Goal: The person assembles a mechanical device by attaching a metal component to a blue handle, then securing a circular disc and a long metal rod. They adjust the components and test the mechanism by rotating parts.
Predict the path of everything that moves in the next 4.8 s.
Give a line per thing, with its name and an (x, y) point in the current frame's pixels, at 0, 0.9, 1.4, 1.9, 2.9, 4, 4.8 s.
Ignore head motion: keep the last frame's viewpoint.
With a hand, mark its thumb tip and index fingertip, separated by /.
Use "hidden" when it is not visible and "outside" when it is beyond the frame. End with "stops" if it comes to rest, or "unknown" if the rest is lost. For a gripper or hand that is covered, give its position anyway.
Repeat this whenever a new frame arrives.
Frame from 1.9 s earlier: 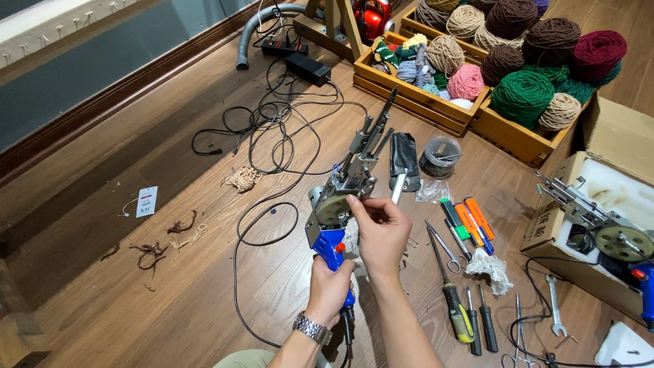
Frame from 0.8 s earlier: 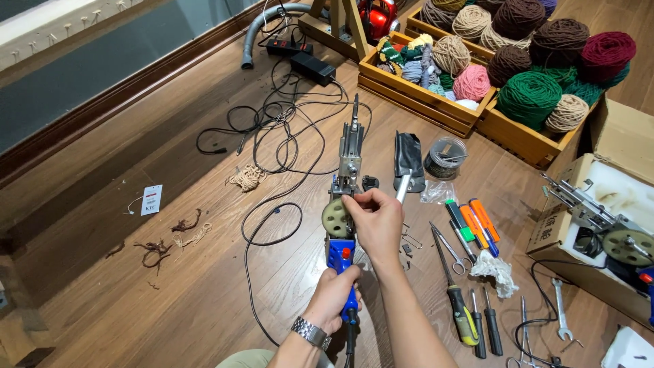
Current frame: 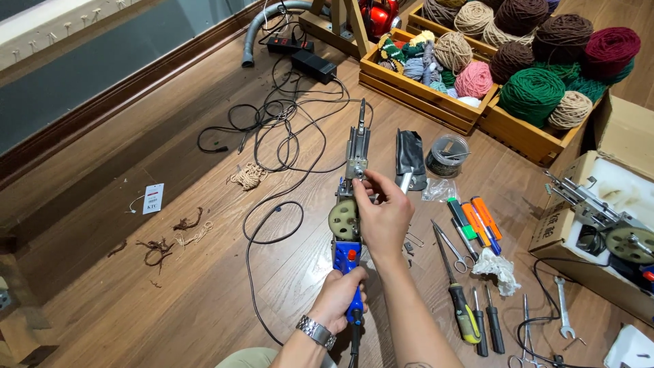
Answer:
left hand: (366, 276)/(359, 278) (354, 278)/(343, 282) (355, 277)/(341, 281) (357, 277)/(347, 280) (362, 275)/(355, 277) stops
right hand: (355, 182)/(361, 171) (321, 216)/(360, 220) (315, 228)/(366, 197) (321, 231)/(362, 206) (324, 224)/(374, 203) (326, 215)/(366, 224) (319, 223)/(368, 217)

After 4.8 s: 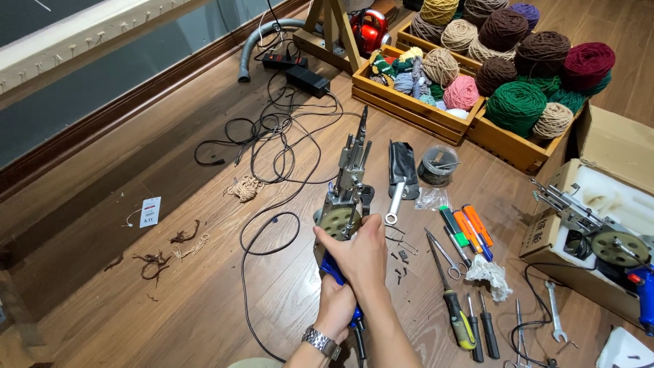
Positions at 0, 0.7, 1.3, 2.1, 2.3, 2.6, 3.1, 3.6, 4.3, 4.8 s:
tufting gun with blue handle: (343, 211) (346, 210) (349, 208) (352, 210) (358, 211) (351, 209) (346, 210) (344, 210) (349, 210) (349, 213)
left hand: (350, 287)/(349, 283) (351, 283)/(349, 276) (354, 274)/(343, 266) (355, 278)/(343, 272) (361, 278)/(352, 277) (358, 276)/(353, 275) (352, 283)/(354, 276) (353, 283)/(354, 277) (357, 285)/(357, 279) (358, 284)/(358, 278)
right hand: (314, 233)/(362, 226) (317, 232)/(365, 219) (349, 209)/(355, 228) (380, 200)/(380, 200) (374, 199)/(382, 198) (340, 220)/(367, 224) (317, 230)/(365, 215) (313, 232)/(360, 217) (323, 239)/(370, 211) (322, 234)/(366, 220)

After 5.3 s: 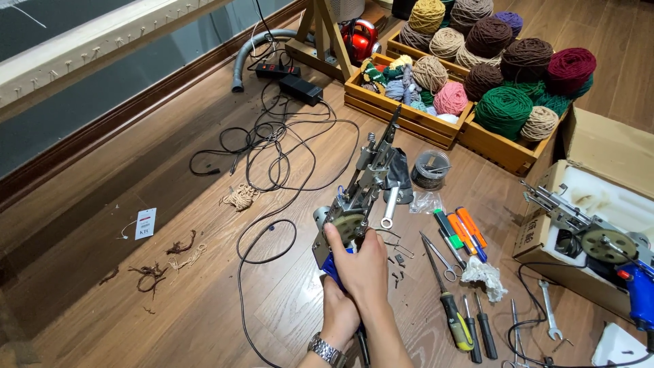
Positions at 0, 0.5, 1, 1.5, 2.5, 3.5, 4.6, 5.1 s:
right hand: (327, 228)/(355, 237) (321, 238)/(369, 221) (323, 242)/(367, 219) (321, 236)/(367, 219) (324, 242)/(366, 208) (322, 228)/(352, 230) (318, 232)/(355, 231) (326, 238)/(365, 218)

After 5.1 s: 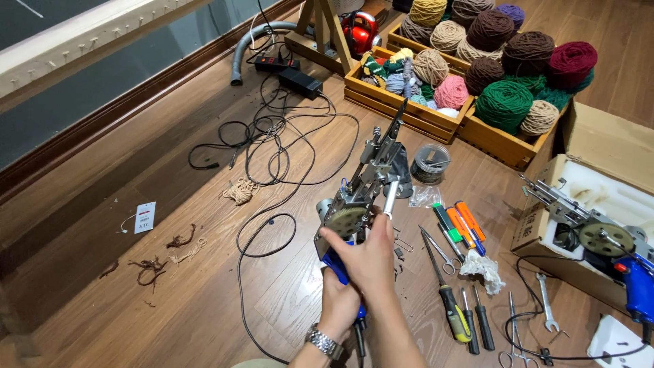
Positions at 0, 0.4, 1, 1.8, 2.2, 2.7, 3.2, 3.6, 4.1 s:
tufting gun with blue handle: (350, 210) (377, 219) (357, 217) (352, 212) (355, 214) (354, 210) (348, 211) (342, 211) (348, 212)
left hand: (358, 277)/(350, 273) (372, 292)/(366, 292) (366, 285)/(360, 285) (361, 279)/(355, 280) (361, 276)/(355, 277) (362, 274)/(353, 272) (363, 276)/(355, 274) stops
right hand: (326, 231)/(365, 211) (450, 179)/(448, 170) (367, 237)/(376, 215) (357, 229)/(366, 223) (326, 234)/(376, 216) (337, 214)/(363, 234) (320, 225)/(364, 224) (316, 231)/(366, 215) (323, 231)/(369, 219)

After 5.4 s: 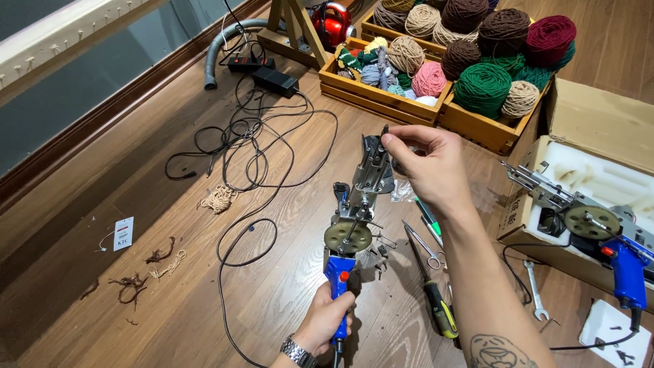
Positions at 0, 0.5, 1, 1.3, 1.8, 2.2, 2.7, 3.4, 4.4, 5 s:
tufting gun with blue handle: (353, 224) (352, 224) (352, 224) (353, 224) (353, 224) (346, 223) (332, 219) (318, 214) (322, 221) (328, 227)
left hand: (354, 296)/(348, 289) (354, 296)/(348, 289) (354, 297)/(348, 291) (355, 298)/(349, 293) (355, 300)/(348, 295) (352, 295)/(346, 292) (343, 288)/(337, 293) (320, 270)/(299, 258) (310, 254)/(311, 262) (308, 258)/(314, 251)
right hand: (383, 138)/(382, 132) (386, 140)/(385, 134) (386, 139)/(384, 135) (387, 139)/(385, 136) (385, 140)/(381, 133) (389, 164)/(387, 154) (312, 236)/(334, 243) (328, 217)/(322, 226) (333, 230)/(330, 234) (342, 236)/(330, 240)

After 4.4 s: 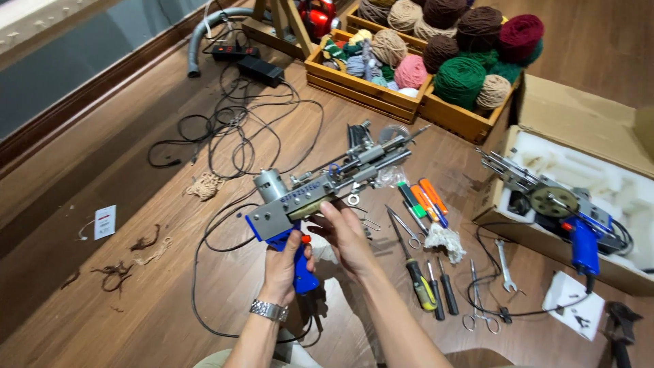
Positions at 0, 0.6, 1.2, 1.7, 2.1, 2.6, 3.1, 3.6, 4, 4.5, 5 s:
left hand: (298, 231)/(299, 240) (297, 234)/(302, 230) (261, 229)/(303, 240) (258, 229)/(298, 230) (260, 230)/(304, 247) (262, 228)/(302, 225) (261, 228)/(292, 212) (259, 229)/(291, 213) (260, 227)/(303, 245) (256, 227)/(301, 247) (260, 229)/(290, 214)
right hand: (321, 205)/(318, 210) (330, 210)/(319, 215) (300, 213)/(324, 212) (296, 216)/(321, 198) (294, 209)/(315, 219) (304, 206)/(312, 204) (284, 217)/(328, 193) (283, 215)/(318, 191) (294, 206)/(311, 209) (302, 199)/(303, 214) (282, 218)/(329, 195)

